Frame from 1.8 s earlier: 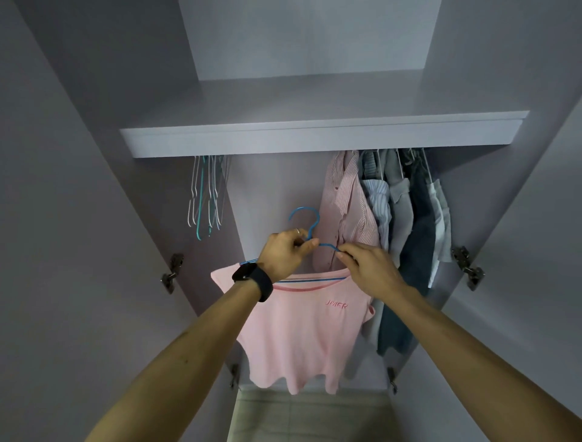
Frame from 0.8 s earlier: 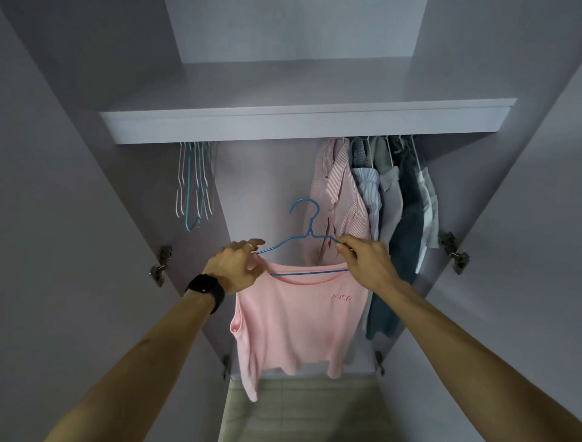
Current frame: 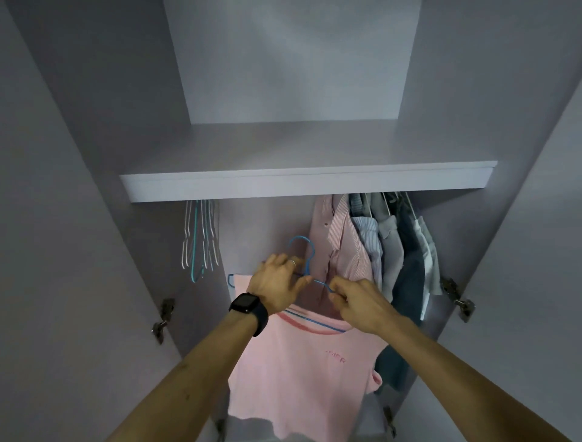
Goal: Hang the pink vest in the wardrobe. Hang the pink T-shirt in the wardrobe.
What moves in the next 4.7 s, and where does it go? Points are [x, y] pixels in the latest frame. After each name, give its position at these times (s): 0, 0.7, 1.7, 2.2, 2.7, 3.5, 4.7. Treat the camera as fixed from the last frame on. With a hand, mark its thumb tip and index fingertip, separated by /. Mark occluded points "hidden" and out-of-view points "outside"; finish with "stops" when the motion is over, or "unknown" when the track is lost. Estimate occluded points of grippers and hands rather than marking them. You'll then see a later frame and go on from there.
pink sleeveless vest: [302, 374] [301, 328] [315, 266] [319, 264] [319, 264] [319, 264] hidden
blue wire hanger: [305, 284] [298, 257] [327, 209] [328, 212] [328, 212] hidden hidden
left hand: [307, 273]/[299, 267] [261, 209]/[252, 180] [262, 207]/[252, 182] [267, 213]/[250, 179] [323, 331]/[313, 295] outside unknown
right hand: [334, 293]/[335, 295] [312, 269]/[307, 267] [327, 203]/[339, 203] [332, 239]/[326, 231] [374, 328]/[369, 313] outside unknown

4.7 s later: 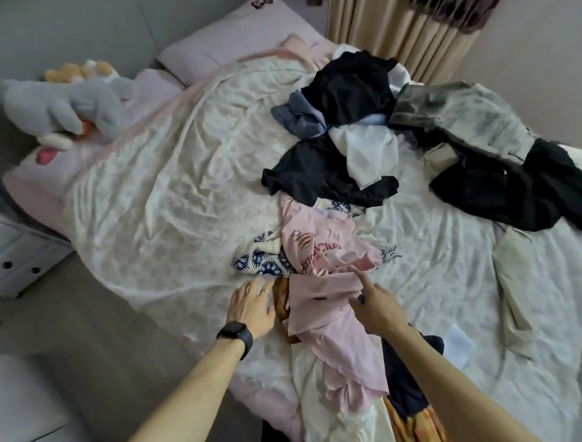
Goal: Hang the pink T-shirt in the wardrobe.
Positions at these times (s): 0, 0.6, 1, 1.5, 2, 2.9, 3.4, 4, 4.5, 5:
pink T-shirt with red print: [329, 292] [332, 282] [385, 344] [381, 347] [371, 318] outside hidden hidden hidden hidden
left hand: [272, 303]/[271, 276] [330, 340]/[333, 318] outside [342, 306]/[336, 294] [311, 250]/[304, 251] [316, 436]/[323, 416] unknown
right hand: [352, 295]/[352, 267] [378, 355]/[385, 361] outside [410, 353]/[411, 343] [365, 250]/[363, 231] [426, 333]/[430, 301] unknown

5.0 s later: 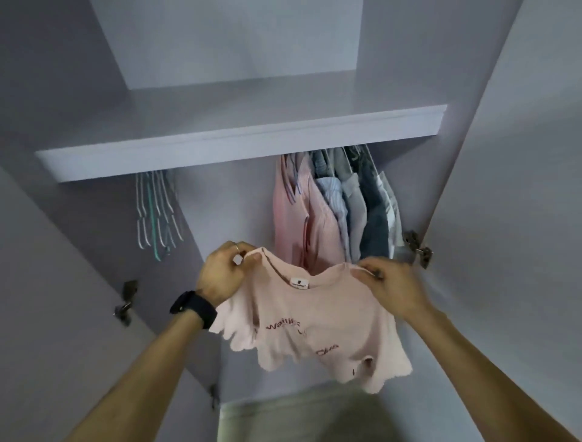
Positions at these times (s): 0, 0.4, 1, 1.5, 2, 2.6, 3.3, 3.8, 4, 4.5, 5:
pink T-shirt with red print: [309, 324] [282, 352] [240, 363] [172, 343] [110, 356] [121, 366] [150, 375] [260, 395] [290, 385] [317, 340] [308, 310]
white wire hanger: hidden hidden hidden hidden [156, 196] [167, 192] [232, 280] [245, 285] [312, 301] [349, 265] [361, 235]
left hand: [258, 253]/[260, 254] [249, 264]/[250, 269] [224, 280]/[224, 279] [116, 278]/[121, 270] [48, 287]/[49, 269] [61, 286]/[57, 269] [120, 314]/[119, 305] [230, 318]/[231, 309] [259, 323]/[272, 314] [305, 277]/[302, 285] [252, 255]/[249, 265]
right hand: [354, 273]/[354, 272] [280, 277]/[287, 280] [229, 281]/[227, 274] [192, 263]/[187, 251] [158, 233]/[175, 211] [176, 195]/[188, 202] [277, 296]/[274, 321] [319, 316]/[320, 333] [313, 323]/[313, 321] [325, 289]/[342, 286] [351, 241]/[353, 247]

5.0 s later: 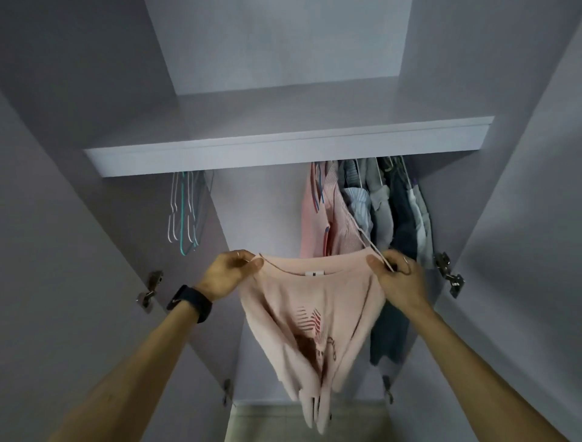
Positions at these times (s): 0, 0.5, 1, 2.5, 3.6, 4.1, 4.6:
pink T-shirt with red print: [314, 324] [300, 343] [303, 324] [284, 277] [319, 317] [270, 324] [257, 318]
white wire hanger: [377, 252] [353, 261] [375, 282] [351, 200] [301, 201] [267, 212] [252, 232]
left hand: [264, 260]/[260, 269] [262, 290]/[254, 294] [294, 242]/[294, 246] [220, 154]/[225, 162] [269, 204]/[266, 196] [254, 216]/[252, 225] [273, 229]/[257, 239]
right hand: [369, 258]/[370, 265] [346, 264]/[348, 269] [377, 255]/[373, 264] [348, 190]/[356, 209] [293, 192]/[311, 202] [325, 224]/[330, 238] [309, 207]/[305, 216]

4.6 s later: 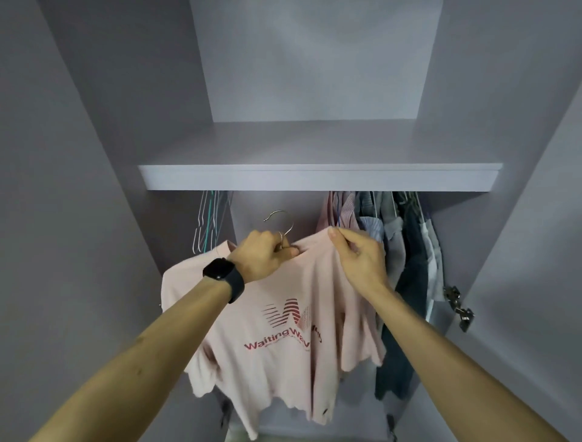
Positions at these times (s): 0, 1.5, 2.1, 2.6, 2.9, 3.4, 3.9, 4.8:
pink T-shirt with red print: [277, 328] [294, 341] [295, 362] [311, 337] [310, 309] [297, 275] [301, 278] [316, 268]
white wire hanger: [280, 248] [292, 253] [296, 269] [301, 253] [304, 242] [307, 210] [313, 208] [319, 202]
left hand: [298, 248]/[282, 256] [305, 246]/[295, 254] [291, 264]/[286, 244] [259, 196]/[247, 163] [263, 192]/[248, 164] [265, 189]/[248, 162] [264, 191]/[248, 163] [274, 230]/[265, 192]
right hand: [332, 230]/[327, 238] [333, 264]/[329, 261] [327, 295]/[324, 300] [310, 265]/[311, 274] [308, 255]/[308, 264] [311, 215]/[307, 222] [311, 213]/[316, 214] [333, 258]/[329, 246]

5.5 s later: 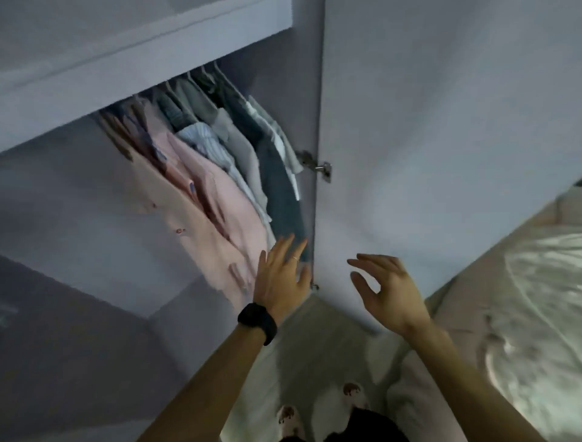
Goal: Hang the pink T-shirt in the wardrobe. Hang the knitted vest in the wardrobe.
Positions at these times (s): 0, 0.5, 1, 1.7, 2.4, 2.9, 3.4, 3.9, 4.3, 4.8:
cream knitted vest with blue flowers: hidden outside outside outside outside outside hidden outside [573, 403] [413, 331]
left hand: [308, 265]/[303, 240] outside outside outside outside outside unknown
right hand: [353, 276]/[350, 264] outside outside outside outside unknown

